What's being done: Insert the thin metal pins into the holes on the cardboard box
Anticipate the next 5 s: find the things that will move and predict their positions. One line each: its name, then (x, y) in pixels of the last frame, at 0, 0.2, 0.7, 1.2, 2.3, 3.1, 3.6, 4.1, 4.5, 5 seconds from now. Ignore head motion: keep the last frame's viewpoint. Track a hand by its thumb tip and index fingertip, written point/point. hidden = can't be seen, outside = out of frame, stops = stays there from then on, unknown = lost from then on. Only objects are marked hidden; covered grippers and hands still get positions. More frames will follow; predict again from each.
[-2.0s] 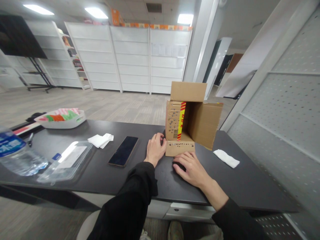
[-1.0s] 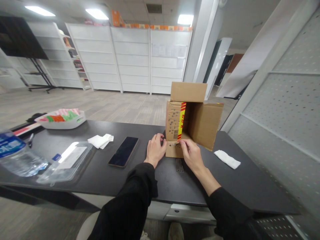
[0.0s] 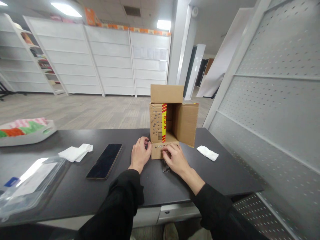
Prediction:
thin metal pin: hidden hidden hidden hidden (165, 164) (175, 153) (176, 152) (167, 142) (165, 144) (164, 145)
left hand: (149, 143)/(149, 141) (149, 143)/(149, 141) (149, 143)/(149, 141) (149, 143)/(149, 141) (146, 147)/(146, 146) (149, 156)/(150, 154) stops
right hand: (164, 152)/(162, 151) (166, 158)/(163, 156) (166, 173)/(161, 163) (162, 175)/(160, 166) (167, 161)/(165, 162) (180, 151)/(175, 151) (182, 151)/(177, 152) (173, 141)/(169, 143) (170, 144)/(167, 144) (168, 143)/(165, 144)

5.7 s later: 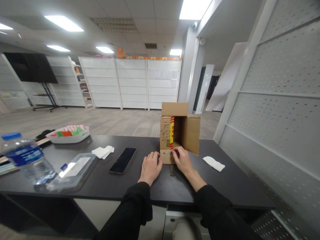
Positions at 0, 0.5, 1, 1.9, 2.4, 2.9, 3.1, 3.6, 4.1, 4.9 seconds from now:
thin metal pin: hidden hidden hidden (169, 167) (172, 151) (174, 151) (173, 150) (171, 151) stops
right hand: (173, 151)/(172, 152) (174, 168)/(173, 165) (171, 176)/(170, 169) (170, 168)/(170, 169) (175, 149)/(173, 152) (177, 148)/(174, 150) (176, 148)/(173, 151) (173, 150)/(171, 152) (173, 152)/(172, 152) (174, 153)/(172, 154)

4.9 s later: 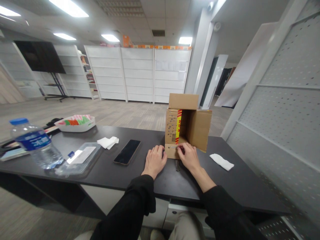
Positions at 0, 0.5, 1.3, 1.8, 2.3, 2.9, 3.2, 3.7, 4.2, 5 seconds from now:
thin metal pin: hidden hidden hidden (176, 162) (180, 146) (179, 146) (178, 146) stops
right hand: (179, 148)/(178, 149) (178, 165)/(176, 162) (178, 170)/(174, 165) (177, 159)/(175, 162) (184, 143)/(181, 144) (182, 144)/(179, 145) (180, 145)/(178, 145) (182, 148)/(179, 147) stops

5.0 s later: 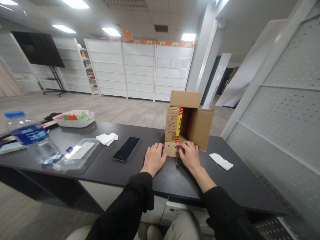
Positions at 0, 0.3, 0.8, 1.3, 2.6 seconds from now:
right hand: (181, 147)/(177, 147) (181, 147)/(178, 147) (178, 149)/(174, 148) (176, 150)/(172, 147) (217, 158)/(222, 158)

